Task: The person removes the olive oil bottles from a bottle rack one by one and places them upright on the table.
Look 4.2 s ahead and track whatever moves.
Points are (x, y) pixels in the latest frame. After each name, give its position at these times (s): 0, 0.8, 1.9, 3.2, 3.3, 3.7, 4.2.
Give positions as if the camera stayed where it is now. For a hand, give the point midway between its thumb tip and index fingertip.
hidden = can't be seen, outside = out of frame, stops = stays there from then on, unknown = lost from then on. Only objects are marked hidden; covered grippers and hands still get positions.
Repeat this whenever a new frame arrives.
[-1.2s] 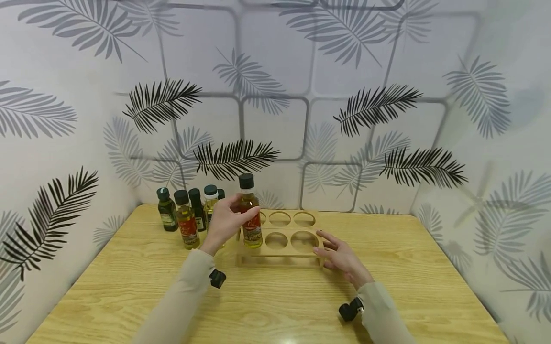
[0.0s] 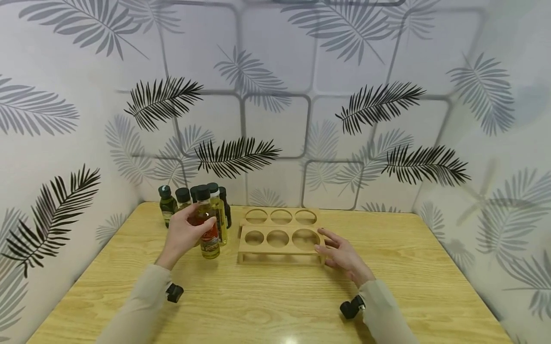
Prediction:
olive oil bottle with red label and dark cap: (208, 225) (180, 227) (163, 226) (160, 220) stops
left hand: (218, 207) (195, 211) (178, 211) (169, 206) stops

